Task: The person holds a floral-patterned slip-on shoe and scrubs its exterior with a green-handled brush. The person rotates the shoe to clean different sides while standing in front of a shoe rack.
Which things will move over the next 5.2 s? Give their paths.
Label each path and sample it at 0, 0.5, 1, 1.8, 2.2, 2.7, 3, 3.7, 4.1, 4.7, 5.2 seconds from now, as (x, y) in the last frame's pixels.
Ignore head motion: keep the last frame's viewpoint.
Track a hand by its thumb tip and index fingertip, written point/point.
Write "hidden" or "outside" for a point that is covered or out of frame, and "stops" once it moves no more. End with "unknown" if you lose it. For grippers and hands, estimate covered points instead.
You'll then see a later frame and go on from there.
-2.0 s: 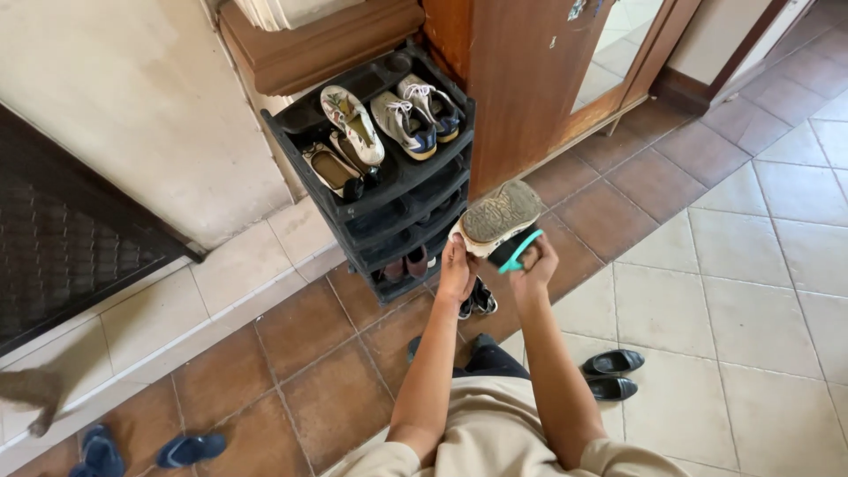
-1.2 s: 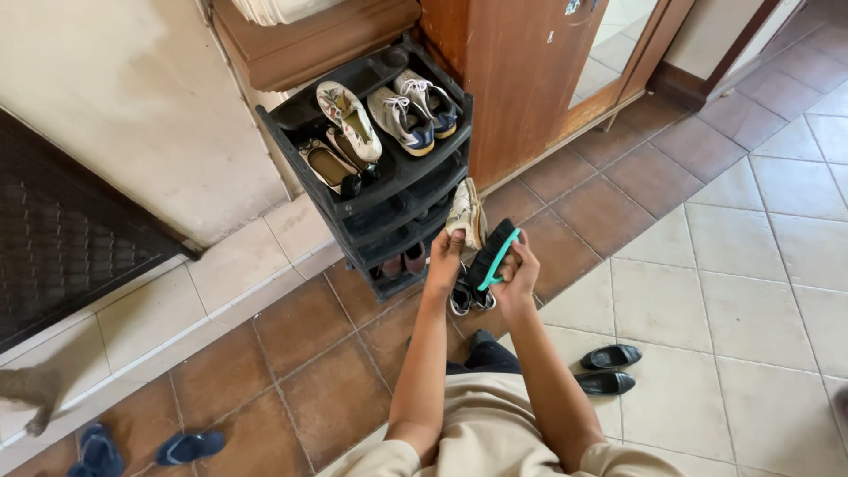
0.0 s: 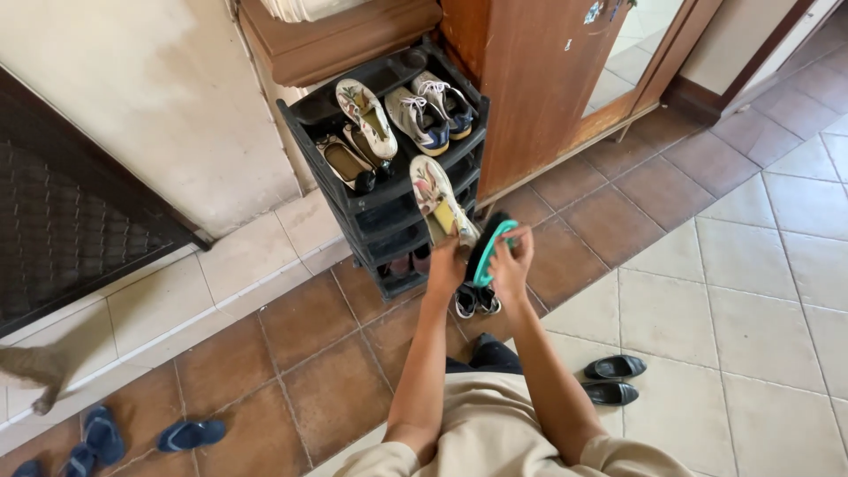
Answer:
floral slip-on shoe: (440, 199) (444, 221) (419, 215) (450, 208) (514, 196) (585, 215) (603, 232) (619, 242) (616, 241) (566, 203) (481, 207)
green-handled scrub brush: (490, 249) (491, 243) (467, 248) (499, 232) (551, 237) (576, 265) (605, 270) (618, 278) (620, 278) (568, 268) (534, 231)
left hand: (464, 242)/(467, 247) (468, 241)/(472, 235) (445, 237)/(449, 228) (477, 246)/(477, 251) (508, 247)/(518, 233) (542, 256)/(574, 242) (562, 274)/(586, 263) (569, 278)/(601, 269) (572, 278)/(601, 271) (545, 251)/(559, 232) (509, 215)/(510, 210)
right hand: (498, 235)/(505, 234) (488, 239)/(490, 239) (461, 242)/(466, 246) (501, 219)/(513, 213) (573, 222)/(583, 225) (595, 249)/(607, 266) (625, 265)/(636, 278) (644, 272)/(653, 290) (644, 270)/(657, 289) (578, 255)/(591, 259) (525, 239)/(525, 251)

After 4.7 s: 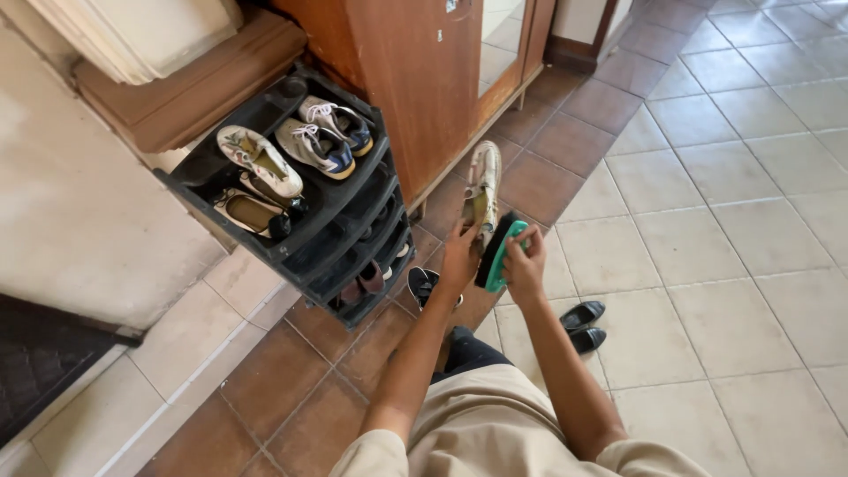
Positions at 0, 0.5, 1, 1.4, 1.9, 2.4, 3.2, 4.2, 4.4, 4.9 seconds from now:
floral slip-on shoe: (482, 189) (404, 219) (396, 220) (394, 214) (376, 233) (368, 234) (362, 248) (364, 250) (368, 255) (367, 261)
green-handled scrub brush: (501, 252) (459, 227) (438, 228) (424, 235) (412, 246) (403, 254) (398, 246) (402, 261) (411, 251) (414, 251)
left hand: (479, 239)/(485, 219) (433, 218)/(433, 213) (389, 219)/(386, 204) (380, 218)/(382, 206) (376, 236)/(387, 232) (364, 238)/(363, 226) (356, 254)/(359, 242) (365, 251)/(364, 241) (370, 252)/(363, 242) (382, 251)/(378, 242)
right hand: (506, 237)/(518, 237) (453, 237)/(457, 249) (435, 233)/(444, 240) (427, 234)/(437, 239) (413, 246)/(427, 253) (404, 251)/(419, 259) (399, 246)/(413, 255) (403, 258)/(414, 267) (407, 251)/(417, 257) (411, 247)/(423, 252)

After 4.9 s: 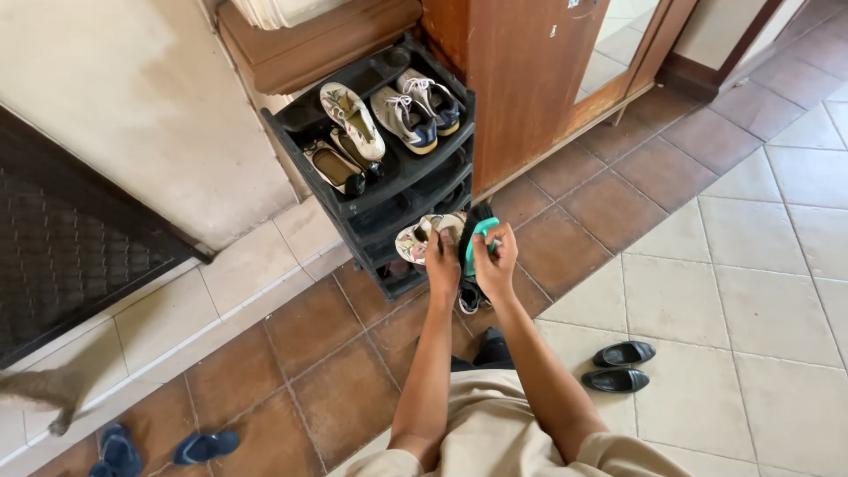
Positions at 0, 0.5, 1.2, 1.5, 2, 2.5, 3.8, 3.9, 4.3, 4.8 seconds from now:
floral slip-on shoe: (429, 237) (431, 229) (445, 207) (474, 201) (526, 208) (576, 219) (540, 217) (527, 219) (482, 197) (459, 212)
green-handled scrub brush: (478, 238) (482, 240) (501, 249) (515, 262) (545, 256) (581, 265) (588, 249) (577, 222) (514, 215) (496, 226)
left hand: (446, 231)/(444, 222) (454, 234)/(453, 219) (477, 242)/(484, 243) (477, 242)/(495, 234) (515, 249)/(531, 240) (553, 259)/(575, 253) (548, 223)/(539, 204) (539, 219)/(532, 203) (472, 197)/(465, 191) (451, 214)/(441, 203)
right hand: (476, 234)/(487, 242) (483, 233)/(493, 238) (507, 230)/(517, 232) (521, 244)/(537, 246) (558, 239)/(574, 241) (605, 252)/(615, 262) (590, 239)/(601, 248) (579, 215)/(585, 227) (512, 213)/(521, 224) (501, 216)/(516, 227)

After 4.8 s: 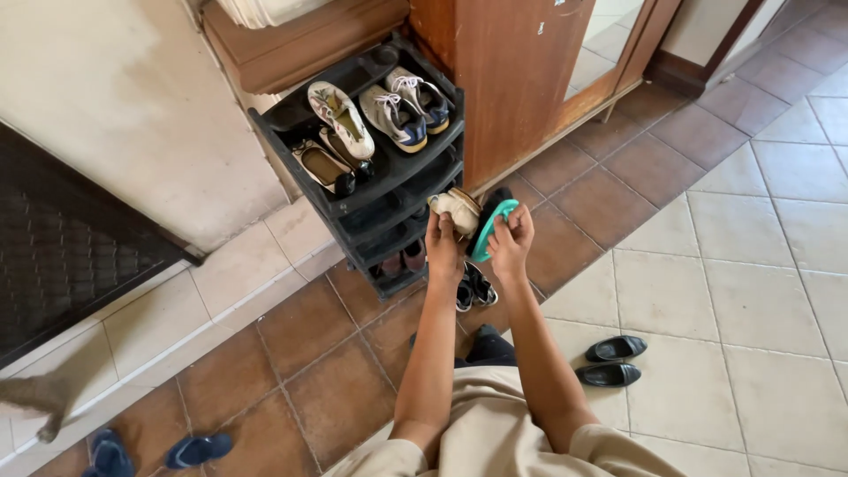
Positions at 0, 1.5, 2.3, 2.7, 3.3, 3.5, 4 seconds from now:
floral slip-on shoe: (454, 211) (428, 222) (410, 226) (415, 231) (431, 228) (440, 229) (423, 217)
green-handled scrub brush: (492, 224) (458, 232) (448, 234) (447, 238) (462, 258) (481, 241) (477, 246)
left hand: (446, 212)/(436, 201) (426, 226)/(428, 223) (397, 227)/(388, 218) (398, 226)/(393, 218) (418, 219)/(417, 209) (439, 220)/(430, 204) (450, 227)/(445, 207)
right hand: (497, 214)/(511, 225) (461, 224)/(470, 231) (446, 248)/(461, 260) (444, 253)/(461, 265) (462, 255)/(480, 258) (486, 239)/(509, 244) (482, 231)/(498, 235)

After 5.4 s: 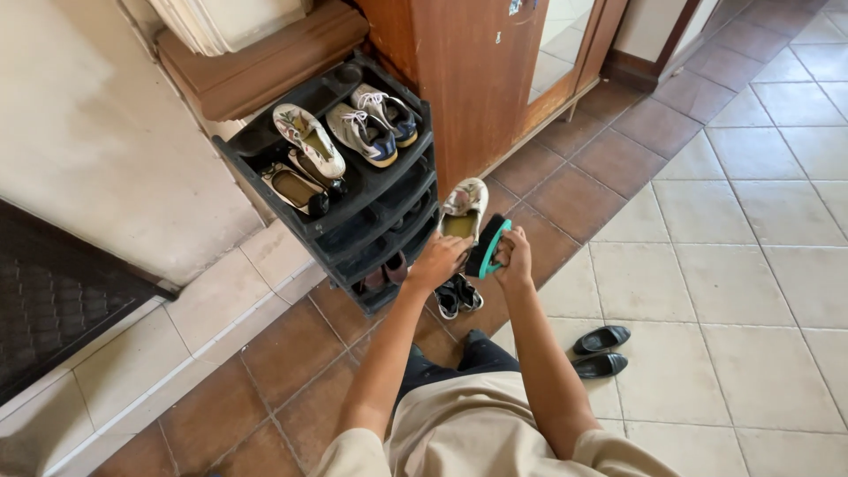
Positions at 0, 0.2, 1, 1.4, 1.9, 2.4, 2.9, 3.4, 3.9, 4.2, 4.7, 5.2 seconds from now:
floral slip-on shoe: (461, 216) (461, 211) (423, 226) (423, 218) (407, 222) (406, 227) (415, 232) (415, 242) (418, 239) (417, 245) (424, 240) (454, 209)
green-handled scrub brush: (489, 246) (484, 263) (466, 238) (444, 244) (435, 247) (435, 249) (447, 247) (460, 247) (462, 254) (471, 239) (481, 240) (504, 217)
left hand: (465, 253)/(475, 239) (471, 247)/(477, 234) (431, 230)/(422, 212) (409, 219)/(400, 204) (391, 225)/(383, 214) (389, 231)/(382, 219) (400, 231)/(390, 221) (432, 237)/(415, 221) (438, 241)/(424, 222) (447, 252)/(437, 232) (456, 249)/(446, 227) (469, 211)/(460, 192)
right hand: (501, 230)/(516, 239) (492, 243)/(510, 247) (460, 248)/(468, 260) (437, 259)/(447, 272) (430, 263)/(445, 275) (428, 265)/(444, 279) (438, 254)/(456, 269) (453, 249)/(467, 260) (457, 256)/(468, 263) (465, 238)/(478, 247) (476, 237)/(488, 246) (500, 212)/(512, 221)

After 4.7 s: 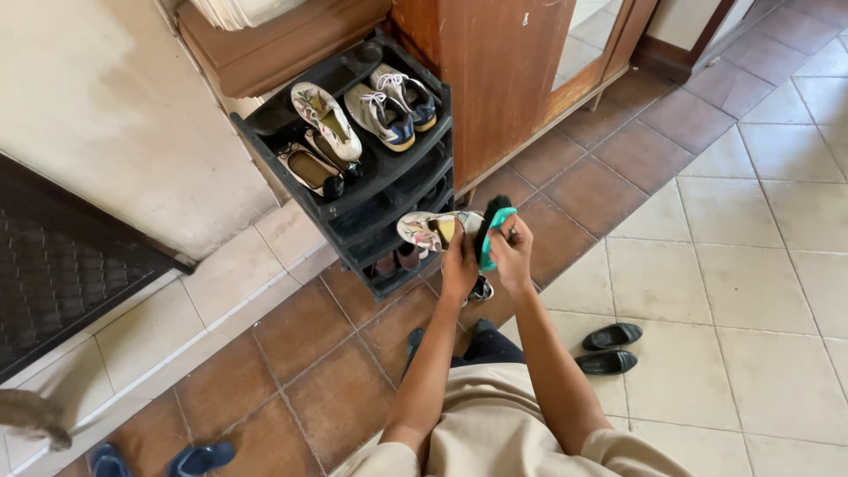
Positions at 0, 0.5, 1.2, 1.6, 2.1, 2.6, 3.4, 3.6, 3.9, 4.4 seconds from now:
floral slip-on shoe: (437, 229) (469, 199) (465, 225) (479, 240) (492, 231) (508, 242) (458, 242) (452, 219) (437, 241) (426, 237)
green-handled scrub brush: (496, 232) (520, 209) (522, 257) (533, 255) (542, 255) (554, 250) (500, 227) (479, 248) (466, 220) (451, 228)
left hand: (469, 239)/(459, 217) (484, 201)/(476, 181) (496, 237)/(500, 219) (512, 242)/(512, 224) (515, 244)/(518, 236) (523, 242)/(515, 223) (478, 234)/(467, 220) (451, 222)/(438, 209) (448, 234)/(436, 223) (425, 231)/(416, 224)
right hand: (490, 228)/(502, 238) (516, 203)/(528, 214) (516, 247)/(527, 251) (526, 244)/(536, 249) (540, 241)/(552, 245) (551, 244)/(561, 254) (495, 226)/(507, 235) (477, 249)/(486, 254) (463, 219)/(475, 225) (446, 229)/(457, 235)

